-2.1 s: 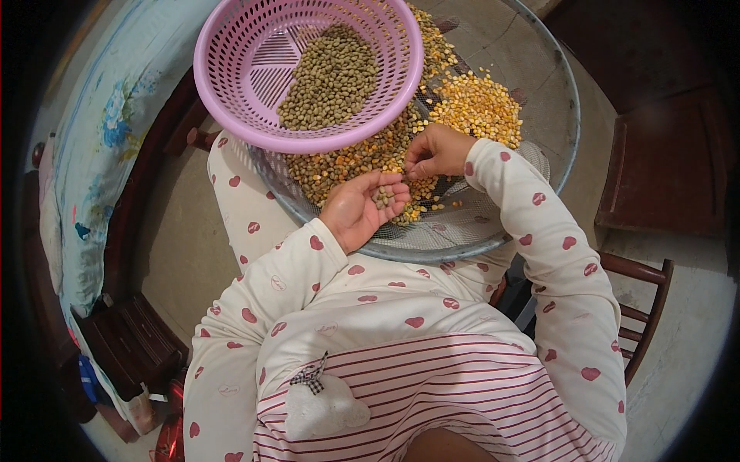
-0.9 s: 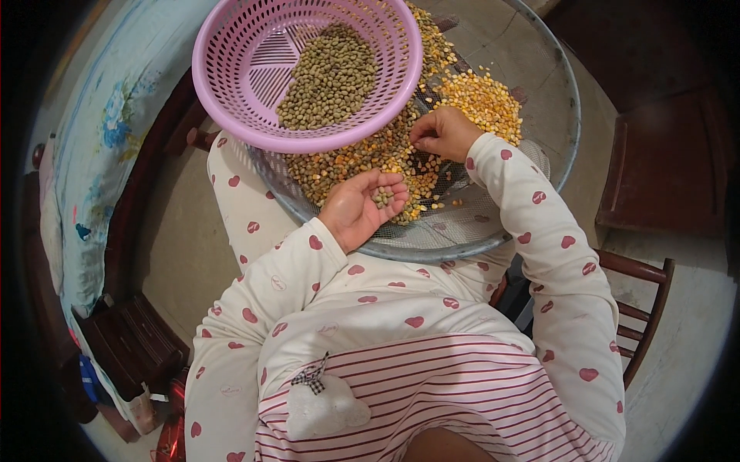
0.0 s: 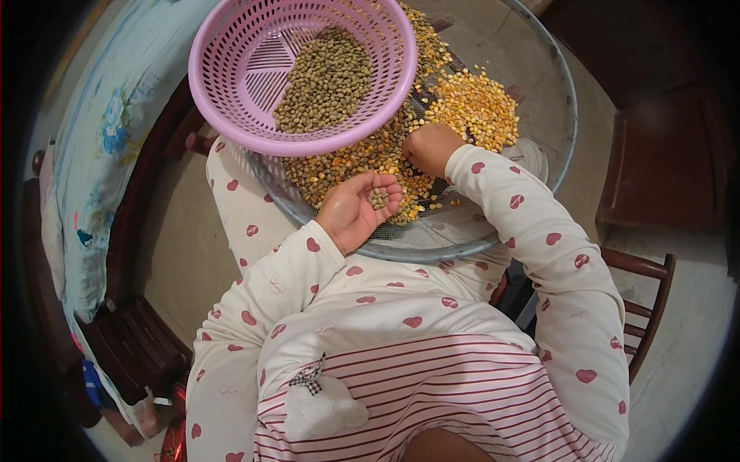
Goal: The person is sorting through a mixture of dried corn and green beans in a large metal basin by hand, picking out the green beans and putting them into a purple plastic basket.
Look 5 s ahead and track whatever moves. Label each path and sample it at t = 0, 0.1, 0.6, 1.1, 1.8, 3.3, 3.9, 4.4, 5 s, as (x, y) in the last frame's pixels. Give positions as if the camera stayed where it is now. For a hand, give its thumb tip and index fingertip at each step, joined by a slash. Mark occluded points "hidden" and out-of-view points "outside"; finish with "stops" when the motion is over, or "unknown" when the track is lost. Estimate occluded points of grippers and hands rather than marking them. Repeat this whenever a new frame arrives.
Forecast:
right hand: (414, 158)/(409, 153) (419, 157)/(414, 151) (414, 167)/(397, 166) (415, 151)/(407, 147) (423, 187)/(417, 174) (438, 174)/(432, 175) (440, 170)/(434, 162) (421, 181)/(418, 182) (415, 182)/(409, 178)

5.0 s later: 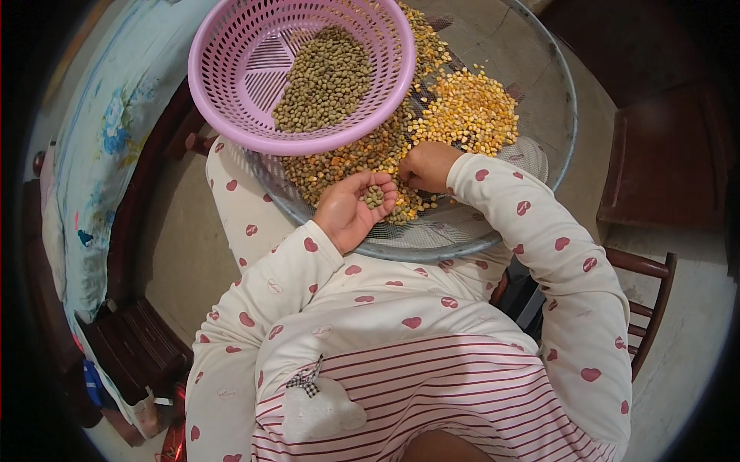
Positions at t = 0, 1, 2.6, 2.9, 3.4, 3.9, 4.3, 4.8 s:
right hand: (415, 181)/(409, 177) (419, 180)/(414, 178) (426, 181)/(424, 177) (424, 195)/(418, 191) (416, 182)/(411, 176) (426, 195)/(415, 193) (437, 185)/(430, 183) (423, 194)/(418, 192)

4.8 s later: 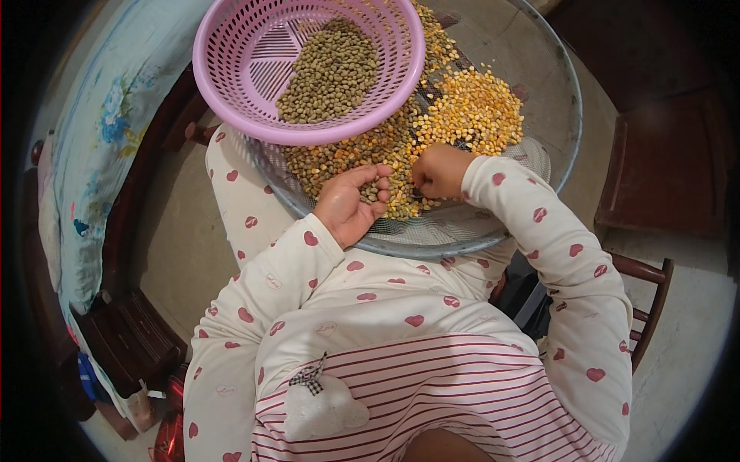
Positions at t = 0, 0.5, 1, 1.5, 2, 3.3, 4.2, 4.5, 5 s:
right hand: (425, 190)/(419, 188) (440, 159)/(435, 158) (415, 173)/(409, 171) (421, 195)/(414, 192) (418, 187)/(414, 186) (430, 190)/(423, 189) (419, 185)/(414, 177) (422, 165)/(414, 154) (440, 158)/(432, 152)

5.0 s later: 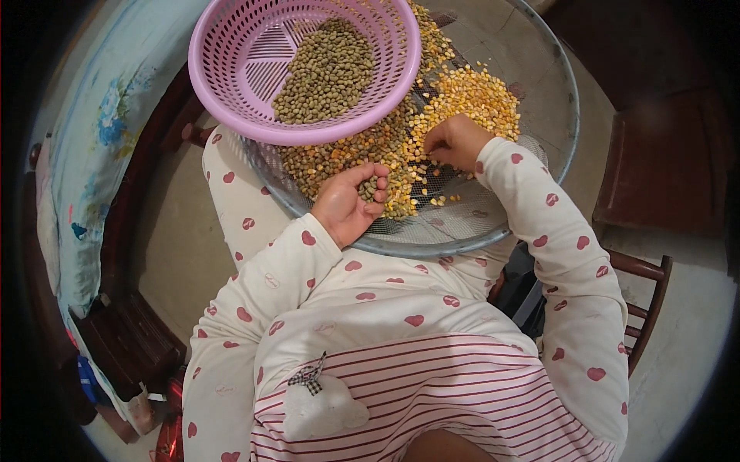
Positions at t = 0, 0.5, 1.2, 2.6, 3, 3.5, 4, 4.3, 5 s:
left hand: (373, 167)/(382, 172) (376, 168)/(389, 172) (374, 167)/(390, 173) (457, 237)/(478, 208) outside (390, 165)/(409, 179) (364, 156)/(366, 174) (369, 161)/(371, 179) (373, 165)/(378, 178)
right hand: (438, 158)/(430, 151) (419, 163)/(413, 159) (415, 175)/(411, 171) (448, 103)/(444, 101) (438, 157)/(431, 157) (428, 135)/(424, 132) (425, 169)/(422, 161) (468, 149)/(461, 147) (422, 165)/(416, 162)

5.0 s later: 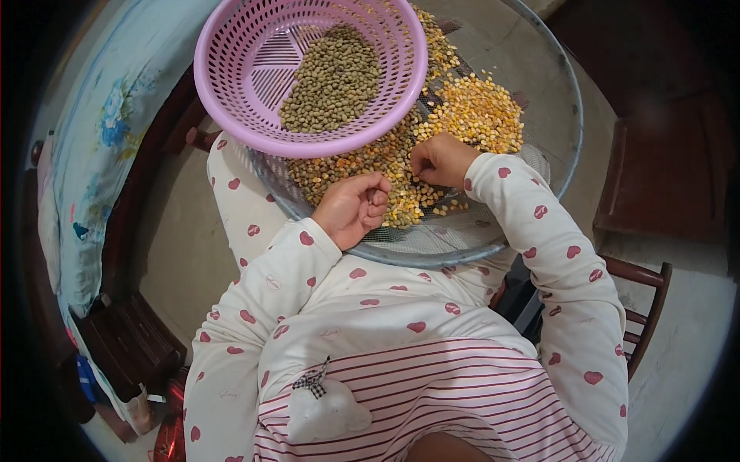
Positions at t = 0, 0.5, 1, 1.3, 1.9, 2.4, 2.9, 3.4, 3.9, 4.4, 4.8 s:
handful of green beans: hidden hidden (373, 201) (374, 201) (378, 204) (377, 205) (377, 204) (378, 203) (379, 203) (393, 199) (394, 198)
left hand: (378, 174)/(382, 188) (378, 175)/(383, 188) (380, 174)/(398, 188) (376, 175)/(395, 188) (380, 175)/(396, 188) (383, 179)/(395, 189) (381, 177)/(393, 188) (381, 177)/(395, 189) (385, 177)/(396, 188) (400, 175)/(410, 183) (400, 175)/(410, 182)
right hand: (426, 174)/(419, 171) (430, 177)/(423, 177) (415, 179)/(409, 174) (422, 183)/(417, 181) (444, 120)/(438, 115) (440, 116)/(436, 113) (441, 132)/(437, 130) (422, 126)/(421, 110) (452, 122)/(448, 118) (434, 124)/(428, 120) (427, 137)/(417, 129)

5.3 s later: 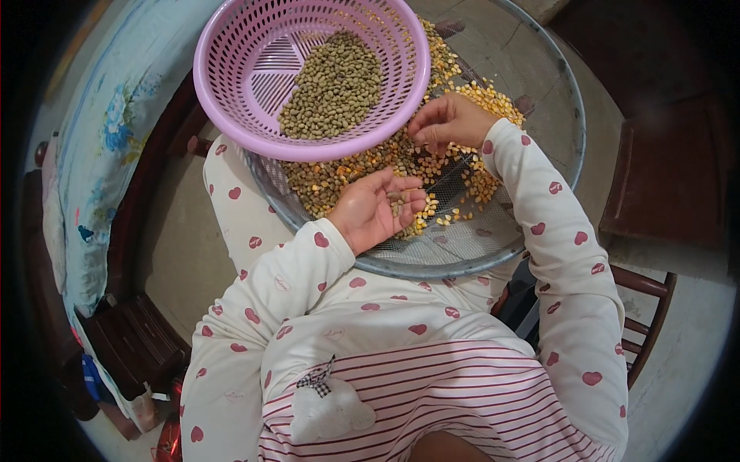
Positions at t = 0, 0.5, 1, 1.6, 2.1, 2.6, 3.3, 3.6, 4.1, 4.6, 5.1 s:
handful of green beans: (397, 204) (392, 203) (391, 203) (387, 204) stops
left hand: (395, 173)/(415, 184) (395, 180)/(408, 189) (392, 177)/(408, 186) (387, 181)/(402, 187) (383, 183)/(398, 189) (389, 191)/(401, 189) (389, 193)/(402, 191) (387, 186)/(403, 187) (381, 183)/(399, 188) stops
right hand: (422, 141)/(416, 138) (433, 140)/(426, 137) (424, 148)/(415, 143) (424, 143)/(419, 137) (417, 156)/(412, 152) (437, 130)/(430, 127) (429, 153)/(421, 150) (418, 163)/(413, 160) (426, 163)/(419, 159) (420, 144)/(413, 138) (418, 152)/(410, 148)

